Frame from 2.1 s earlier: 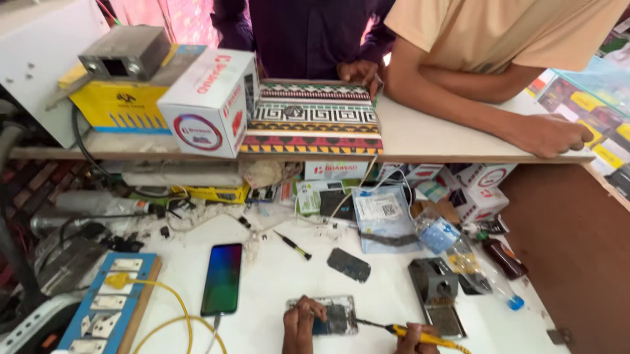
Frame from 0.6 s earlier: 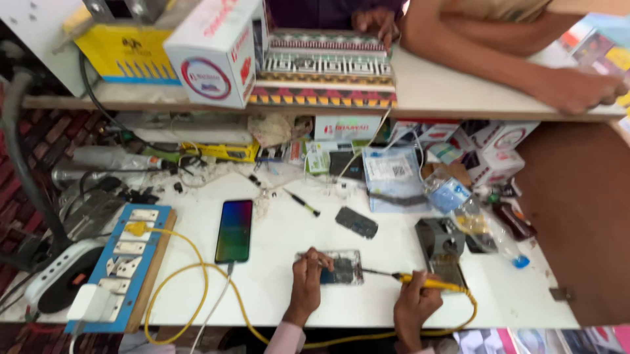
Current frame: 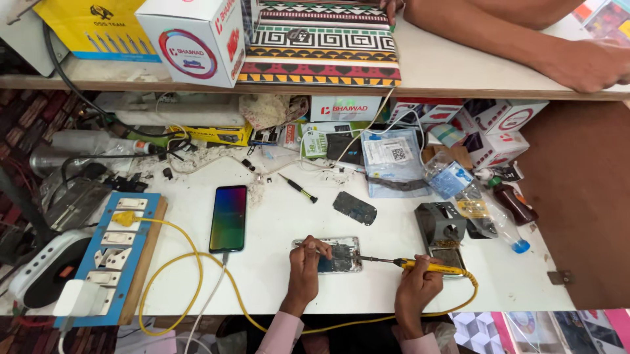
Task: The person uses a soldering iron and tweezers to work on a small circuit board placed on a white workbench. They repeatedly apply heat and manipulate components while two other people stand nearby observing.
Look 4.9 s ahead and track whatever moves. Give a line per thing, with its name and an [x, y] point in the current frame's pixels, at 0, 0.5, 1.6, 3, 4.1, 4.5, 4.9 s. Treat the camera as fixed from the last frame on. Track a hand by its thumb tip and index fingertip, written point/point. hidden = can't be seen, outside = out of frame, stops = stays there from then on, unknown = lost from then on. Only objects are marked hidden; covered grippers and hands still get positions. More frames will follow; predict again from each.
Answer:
yellow soldering iron: [407, 264] [405, 268] [403, 269] [407, 269] [398, 274] [428, 266] [417, 280]
right hand: [426, 256]/[415, 260] [422, 260]/[414, 263] [418, 262]/[410, 266] [424, 263]/[415, 267] [413, 272]/[412, 272] [452, 266]/[439, 267] [434, 274]/[423, 275]

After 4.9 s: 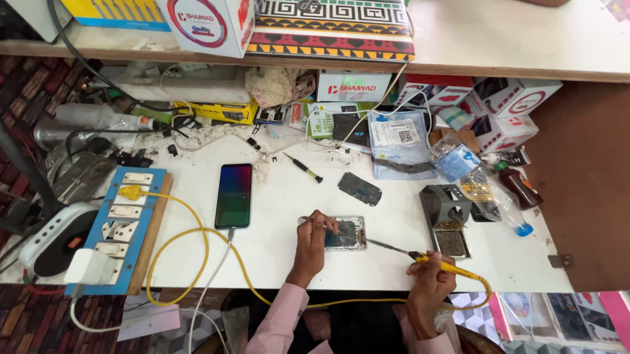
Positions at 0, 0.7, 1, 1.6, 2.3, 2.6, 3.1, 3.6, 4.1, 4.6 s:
yellow soldering iron: [420, 258] [412, 241] [409, 245] [407, 250] [407, 249] [409, 243] [411, 247] stops
right hand: [438, 252]/[426, 253] [427, 239]/[419, 242] [420, 241]/[410, 249] [423, 242]/[417, 243] [422, 243]/[414, 246] [424, 236]/[416, 239] [427, 241]/[418, 244] [419, 239]/[411, 242] stops

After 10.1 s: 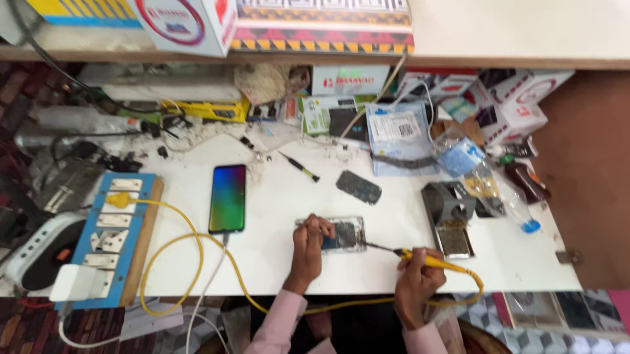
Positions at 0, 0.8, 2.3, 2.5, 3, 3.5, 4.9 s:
metal tweezers: [319, 227] [317, 226] [318, 228] [318, 228] [316, 236] [387, 97] [327, 225]
left hand: [316, 217]/[323, 234] [313, 221]/[322, 238] [315, 219]/[325, 238] [315, 220]/[324, 239] [309, 225]/[320, 242] [347, 105]/[375, 101] [323, 217]/[332, 229]

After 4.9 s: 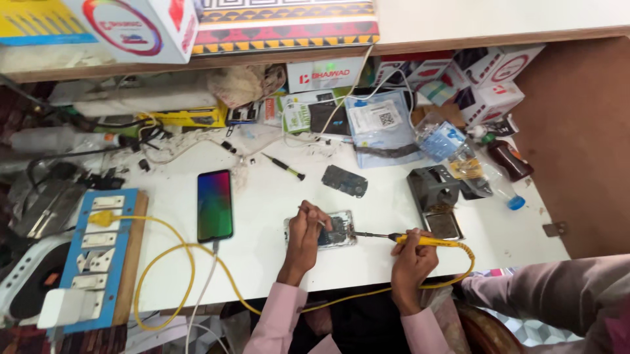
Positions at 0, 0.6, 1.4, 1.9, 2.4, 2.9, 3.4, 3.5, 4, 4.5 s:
yellow soldering iron: [401, 238] [400, 237] [402, 240] [403, 241] [404, 236] [396, 232] [398, 237] [398, 238] [395, 243] [388, 249]
left hand: [311, 209]/[322, 221] [300, 214]/[315, 223] [308, 219]/[317, 231] [307, 218]/[316, 233] [308, 221]/[318, 235] [308, 220]/[317, 232] [305, 220]/[315, 233] [306, 220]/[315, 233] stops
right hand: [415, 230]/[406, 234] [416, 230]/[407, 234] [416, 231]/[408, 234] [418, 233]/[408, 236] [420, 229]/[410, 233] [411, 225]/[402, 229] [414, 230]/[405, 233] [412, 231]/[403, 234] [408, 239]/[404, 240] [399, 248]/[399, 246]

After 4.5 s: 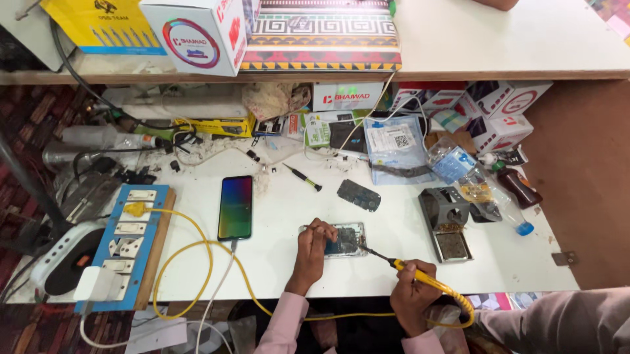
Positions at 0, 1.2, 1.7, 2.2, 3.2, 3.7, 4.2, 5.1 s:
yellow soldering iron: [399, 265] [407, 262] [406, 258] [409, 261] [409, 262] [408, 264] [406, 255] [412, 257]
right hand: [409, 264]/[410, 262] [422, 254]/[415, 258] [421, 250]/[414, 253] [424, 255]/[417, 259] [422, 256]/[418, 260] [420, 257]/[416, 259] [420, 255]/[416, 258] [428, 253]/[420, 256]

